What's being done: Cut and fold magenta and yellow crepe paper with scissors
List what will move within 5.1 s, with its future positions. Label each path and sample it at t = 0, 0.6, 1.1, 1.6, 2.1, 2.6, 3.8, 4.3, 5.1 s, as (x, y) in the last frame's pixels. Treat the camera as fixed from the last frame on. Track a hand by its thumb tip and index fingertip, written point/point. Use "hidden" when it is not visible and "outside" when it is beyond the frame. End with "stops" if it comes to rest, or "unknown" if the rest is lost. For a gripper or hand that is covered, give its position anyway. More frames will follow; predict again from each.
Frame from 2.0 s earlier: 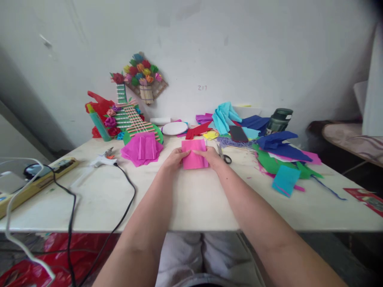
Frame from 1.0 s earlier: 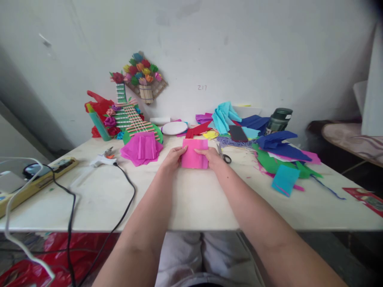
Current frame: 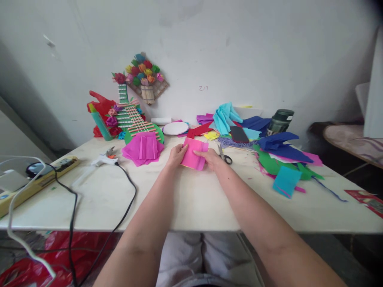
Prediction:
pink crepe paper piece: (194, 154) (194, 153) (193, 154) (190, 158) (189, 158) (189, 156) (187, 152) (187, 152) (178, 147)
black-handled scissors: (224, 155) (224, 155) (224, 155) (224, 155) (224, 155) (224, 155) (220, 152) (216, 148) (210, 152)
left hand: (189, 145)/(186, 152) (188, 144)/(183, 152) (190, 145)/(190, 148) (191, 147)/(190, 147) (189, 147)/(188, 148) (189, 146)/(188, 146) (185, 142)/(184, 141) (185, 142)/(184, 142) (173, 138)/(175, 141)
right hand: (193, 152)/(194, 149) (194, 151)/(195, 148) (193, 152)/(194, 149) (190, 154)/(191, 151) (190, 153)/(191, 155) (195, 150)/(197, 155) (220, 156)/(222, 152) (216, 150)/(218, 146) (209, 155)/(214, 154)

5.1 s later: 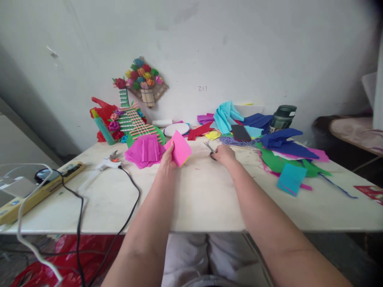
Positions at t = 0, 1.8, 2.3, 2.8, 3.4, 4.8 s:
pink crepe paper piece: (179, 148) (182, 150) (183, 150) (183, 150) (185, 150) (189, 153)
black-handled scissors: (212, 151) (220, 156) stops
right hand: (211, 155)/(216, 154) (189, 150)/(196, 155) (191, 151)/(199, 156) (192, 152)/(199, 156) (193, 150)/(196, 152) (195, 148)/(198, 151)

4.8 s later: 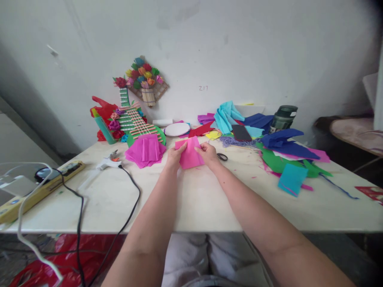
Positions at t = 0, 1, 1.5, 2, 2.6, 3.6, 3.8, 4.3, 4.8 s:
pink crepe paper piece: (190, 153) (192, 154) (192, 154) (193, 154) (193, 152) (193, 153) (195, 151) (178, 142) (181, 144)
left hand: (187, 144)/(187, 144) (189, 144)/(189, 145) (190, 144)/(190, 145) (187, 142)/(189, 148) (188, 142)/(188, 148) (187, 141)/(190, 148) (193, 148)/(194, 148) (174, 140)/(173, 140) (177, 142)/(176, 141)
right hand: (195, 148)/(198, 151) (195, 147)/(202, 154) (196, 146)/(203, 153) (197, 146)/(203, 153) (197, 145)/(205, 153) (199, 146)/(206, 152) (201, 144)/(207, 152) (185, 161)/(183, 157) (195, 156)/(198, 150)

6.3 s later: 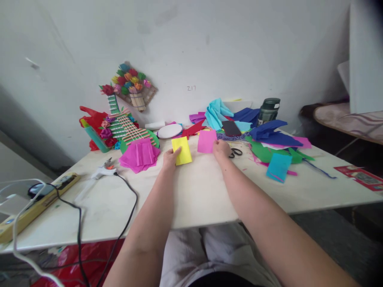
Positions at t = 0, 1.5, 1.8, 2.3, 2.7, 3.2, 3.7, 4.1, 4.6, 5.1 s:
pink crepe paper piece: (207, 142) (215, 148) stops
yellow crepe paper strip: (182, 151) (185, 148) (185, 151) (193, 142) (202, 138) (191, 144) (186, 151) (184, 149) (189, 145) (187, 146)
left hand: (182, 148)/(181, 148) (181, 147)/(181, 146) (181, 146)/(182, 147) (187, 153)/(181, 142) (190, 152)/(188, 144) (186, 147)/(188, 147) (189, 152)/(187, 148) (186, 150)/(182, 146) (184, 146)/(180, 142) (184, 148)/(182, 144)
right hand: (216, 141)/(215, 144) (194, 144)/(195, 146) (189, 151)/(193, 151) (198, 143)/(200, 144) (206, 140)/(209, 140) (196, 144)/(197, 145) (190, 148)/(191, 149) (188, 152)/(191, 152) (192, 146)/(192, 148) (195, 144)/(195, 146)

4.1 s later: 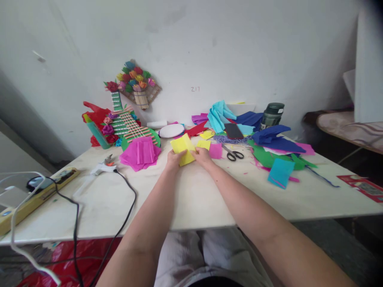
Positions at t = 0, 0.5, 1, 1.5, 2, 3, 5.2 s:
yellow crepe paper strip: (186, 149) (191, 146) (189, 147) (189, 146) (190, 145) (192, 143) (194, 146)
left hand: (187, 151)/(184, 147) (185, 147)/(182, 143) (185, 149)/(184, 144) (183, 151)/(181, 144) (178, 150)/(175, 144) (177, 149)/(175, 147) (180, 151)/(179, 149)
right hand: (189, 152)/(193, 153) (194, 146)/(193, 148) (196, 145)/(196, 147) (204, 142)/(204, 145) (204, 142)/(205, 146) (213, 140)/(217, 141) (218, 145)/(219, 144)

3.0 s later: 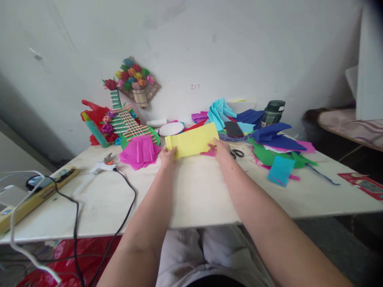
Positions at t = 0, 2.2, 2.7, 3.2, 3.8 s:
pink crepe paper piece: (208, 153) (208, 153) (212, 148) (211, 137) (188, 149)
yellow crepe paper strip: (192, 141) (193, 144) hidden hidden (217, 152)
right hand: (213, 138)/(217, 139) (218, 143)/(219, 142) (221, 147)/(222, 146) (217, 133)/(220, 135) (195, 149)/(196, 143)

